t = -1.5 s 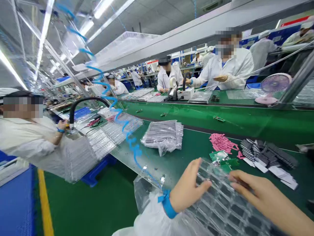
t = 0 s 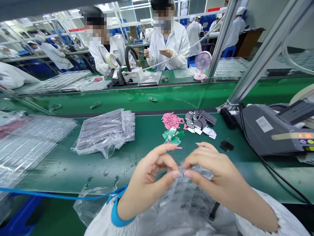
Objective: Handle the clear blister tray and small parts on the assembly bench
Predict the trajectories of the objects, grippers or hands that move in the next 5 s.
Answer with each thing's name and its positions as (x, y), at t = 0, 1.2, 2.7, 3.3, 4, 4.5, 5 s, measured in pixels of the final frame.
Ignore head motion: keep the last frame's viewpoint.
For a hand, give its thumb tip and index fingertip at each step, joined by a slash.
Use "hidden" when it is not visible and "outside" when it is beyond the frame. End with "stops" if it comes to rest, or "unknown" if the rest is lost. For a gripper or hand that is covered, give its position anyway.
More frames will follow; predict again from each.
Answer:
clear blister tray: hidden hidden (145, 178) (147, 177) (86, 179) (123, 134) (124, 119)
clear plastic film sheet: hidden hidden (189, 173) (183, 167) (169, 163) (171, 135) (166, 143)
left hand: (177, 172)/(178, 146) (181, 173)/(180, 181) (140, 151)/(140, 139) (133, 164)/(141, 161) (111, 146)/(106, 151) (126, 111)/(124, 106) (138, 152)/(144, 145)
right hand: (186, 171)/(187, 174) (188, 173)/(183, 182) (204, 136)/(203, 140) (194, 134)/(193, 139) (200, 116)/(197, 122) (165, 99)/(164, 101) (180, 134)/(177, 134)

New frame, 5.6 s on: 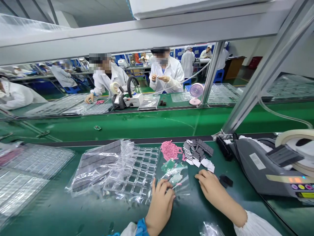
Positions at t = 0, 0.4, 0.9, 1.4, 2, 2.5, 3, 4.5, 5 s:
clear blister tray: (135, 173) (135, 173) (135, 173) (135, 173) (136, 180) (139, 215) (132, 206) (133, 213) (137, 197)
clear plastic film sheet: (174, 178) (156, 167) (154, 170) (164, 175) (158, 181) (165, 203) (157, 199) (162, 199) (163, 190)
bunch of green circuit boards: (174, 172) (170, 179) (174, 179) (191, 178) (196, 183) stops
left hand: (171, 192)/(175, 196) (153, 177)/(155, 179) (147, 181)/(152, 181) (168, 193)/(172, 196) (128, 157)/(125, 153) (118, 198)/(121, 195) (120, 186)/(119, 185) outside (148, 231)/(157, 225)
right hand: (202, 180)/(194, 179) (164, 193)/(160, 169) (166, 193)/(164, 171) (185, 182)/(181, 175) (159, 178)/(159, 170) (162, 193)/(162, 194) (149, 195)/(151, 193) outside outside

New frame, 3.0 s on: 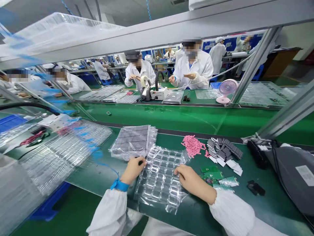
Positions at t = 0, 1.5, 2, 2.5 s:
clear blister tray: (161, 178) (160, 185) (162, 173) (160, 179)
clear plastic film sheet: (179, 180) (184, 182) (185, 175) (192, 178)
left hand: (148, 162)/(146, 161) (172, 215)/(178, 211) (170, 203)/(178, 201) unknown
right hand: (172, 175)/(174, 174) (184, 215)/(182, 215) (182, 216)/(185, 213) (191, 212)/(187, 194)

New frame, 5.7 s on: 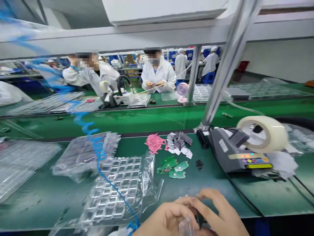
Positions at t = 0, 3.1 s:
small shiny plastic bag: (192, 211) (175, 197)
small clear plastic cover: (186, 227) (155, 191)
left hand: outside/(197, 228) (152, 192)/(164, 192)
right hand: (196, 223)/(189, 206) (175, 177)/(174, 184)

